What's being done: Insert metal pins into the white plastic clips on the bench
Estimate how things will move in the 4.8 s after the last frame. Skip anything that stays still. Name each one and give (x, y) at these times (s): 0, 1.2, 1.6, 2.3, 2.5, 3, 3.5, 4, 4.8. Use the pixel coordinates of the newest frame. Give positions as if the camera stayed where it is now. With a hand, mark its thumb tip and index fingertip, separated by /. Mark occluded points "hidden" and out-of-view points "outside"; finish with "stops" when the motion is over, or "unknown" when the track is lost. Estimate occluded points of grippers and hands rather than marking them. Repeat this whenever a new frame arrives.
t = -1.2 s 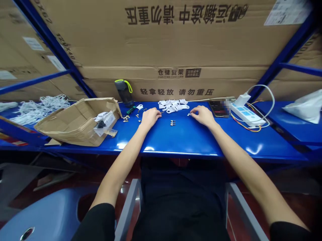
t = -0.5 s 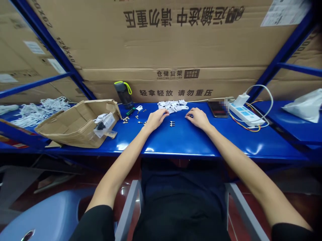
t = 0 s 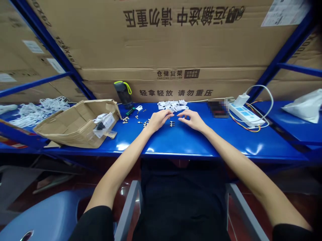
right hand: (179, 119)/(177, 117) (177, 118)/(177, 119) (177, 118)/(176, 119) (177, 117)/(175, 119) (177, 117)/(177, 118) (179, 117)/(177, 118) (184, 119)/(183, 117) (184, 118)/(183, 119) (178, 115)/(179, 116)

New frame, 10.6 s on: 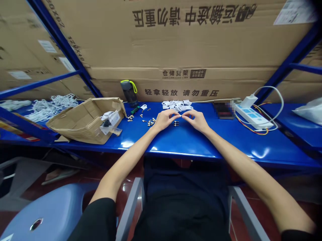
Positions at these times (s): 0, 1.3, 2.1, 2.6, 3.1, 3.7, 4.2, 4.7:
left hand: (180, 116)/(180, 117) (174, 119)/(175, 120) (172, 117)/(173, 119) (176, 141)/(173, 129) (176, 135)/(170, 125) stops
right hand: (181, 116)/(181, 118) (180, 119)/(178, 120) (180, 119)/(179, 119) (189, 138)/(189, 127) stops

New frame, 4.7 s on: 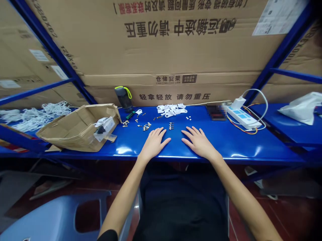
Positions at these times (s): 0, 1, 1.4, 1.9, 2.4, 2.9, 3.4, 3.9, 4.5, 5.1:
left hand: (170, 139)/(167, 130) (170, 139)/(167, 130) (170, 139)/(167, 130) (170, 139)/(167, 131) (168, 135)/(167, 130) (167, 115)/(169, 114) (162, 118)/(162, 118) (159, 111)/(160, 111) (150, 104)/(152, 104) (164, 113)/(163, 114)

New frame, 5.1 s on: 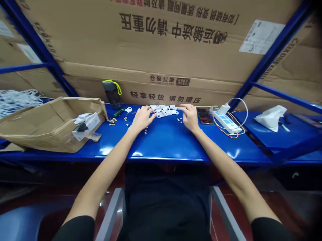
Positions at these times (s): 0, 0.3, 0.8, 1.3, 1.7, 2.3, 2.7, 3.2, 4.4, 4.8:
metal pin: hidden hidden hidden hidden (151, 119) (161, 118) (169, 122) (171, 121) (169, 118) (170, 120)
left hand: (155, 114)/(154, 115) (162, 123)/(164, 120) (153, 119)/(152, 117) (152, 117)/(150, 119) (150, 117)/(147, 119) (160, 117)/(160, 119) (167, 122)/(168, 123) (170, 120)/(171, 121) (166, 118)/(167, 118) (168, 120)/(168, 120)
right hand: (183, 113)/(175, 109) (185, 116)/(181, 117) (184, 120)/(181, 120) (183, 120)/(181, 119) (181, 122)/(181, 121) (180, 123)/(180, 123) (174, 127)/(173, 126) (172, 120)/(172, 122) (176, 123)/(175, 124) (174, 127)/(174, 126)

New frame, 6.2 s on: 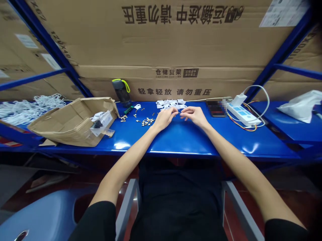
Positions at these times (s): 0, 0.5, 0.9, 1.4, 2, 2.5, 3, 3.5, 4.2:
metal pin: (179, 113) (179, 113) (179, 111) (179, 113) (179, 114) (176, 123) stops
small white plastic clip: (181, 114) (181, 113) (180, 111) (180, 113) (180, 114) (175, 123) stops
left hand: (177, 113)/(178, 113) (177, 112)/(178, 112) (177, 110)/(178, 111) (179, 112)/(179, 112) (178, 113)/(177, 115) (174, 111)/(175, 113) (172, 112)/(173, 114) (171, 112)/(172, 113) (162, 114)/(159, 111)
right hand: (179, 115)/(182, 114) (180, 114)/(181, 112) (181, 113)/(181, 110) (179, 114)/(179, 112) (179, 114)/(179, 115) (176, 123)/(176, 124) (176, 124)/(176, 124) (176, 125)/(176, 125) (195, 114)/(191, 113)

